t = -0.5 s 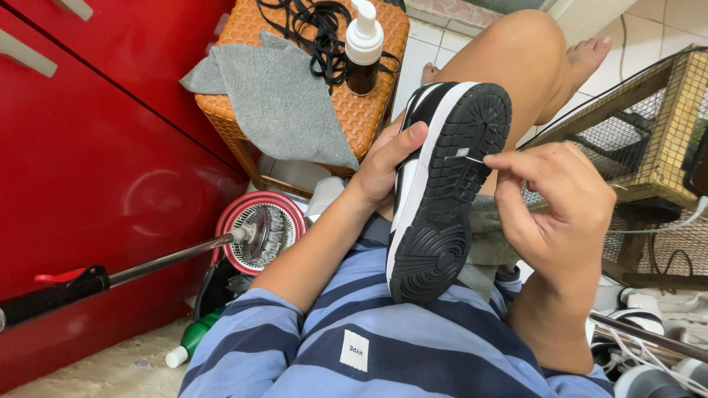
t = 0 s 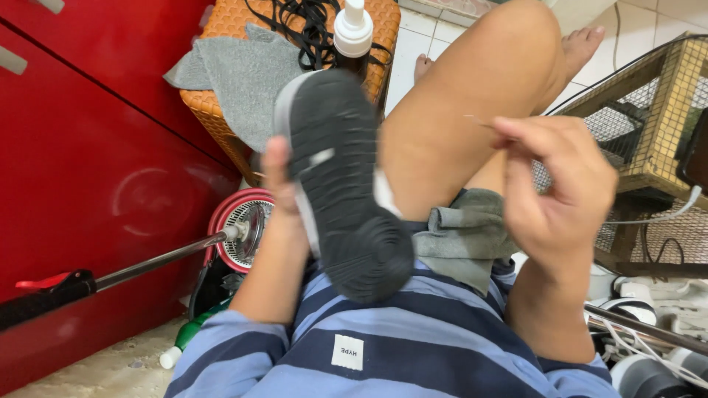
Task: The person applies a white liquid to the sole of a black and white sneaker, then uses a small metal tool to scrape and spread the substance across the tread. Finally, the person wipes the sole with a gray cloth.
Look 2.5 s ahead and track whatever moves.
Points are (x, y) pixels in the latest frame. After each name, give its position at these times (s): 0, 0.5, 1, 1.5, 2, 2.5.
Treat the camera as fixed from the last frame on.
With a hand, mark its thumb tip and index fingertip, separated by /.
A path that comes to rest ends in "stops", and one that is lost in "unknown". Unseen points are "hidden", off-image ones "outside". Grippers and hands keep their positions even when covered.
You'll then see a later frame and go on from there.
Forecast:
black and white sneaker: (341, 186) (281, 184) (310, 160) (392, 155) (446, 168) (446, 178)
thin metal pick tool: (503, 128) (397, 111) (349, 121) stops
dark gray wiping cloth: (467, 238) (467, 238) (467, 238) (505, 220) (520, 204) (500, 223)
left hand: (285, 145)/(344, 107) (270, 133)/(340, 100) (259, 99)/(335, 71) (348, 81)/(402, 84) (422, 140)/(428, 115) (425, 141)/(435, 128)
right hand: (523, 134)/(496, 125) (390, 108)/(365, 107) (504, 141)/(501, 139) (572, 215)/(567, 206) (541, 158)/(541, 150) (493, 173)/(496, 171)

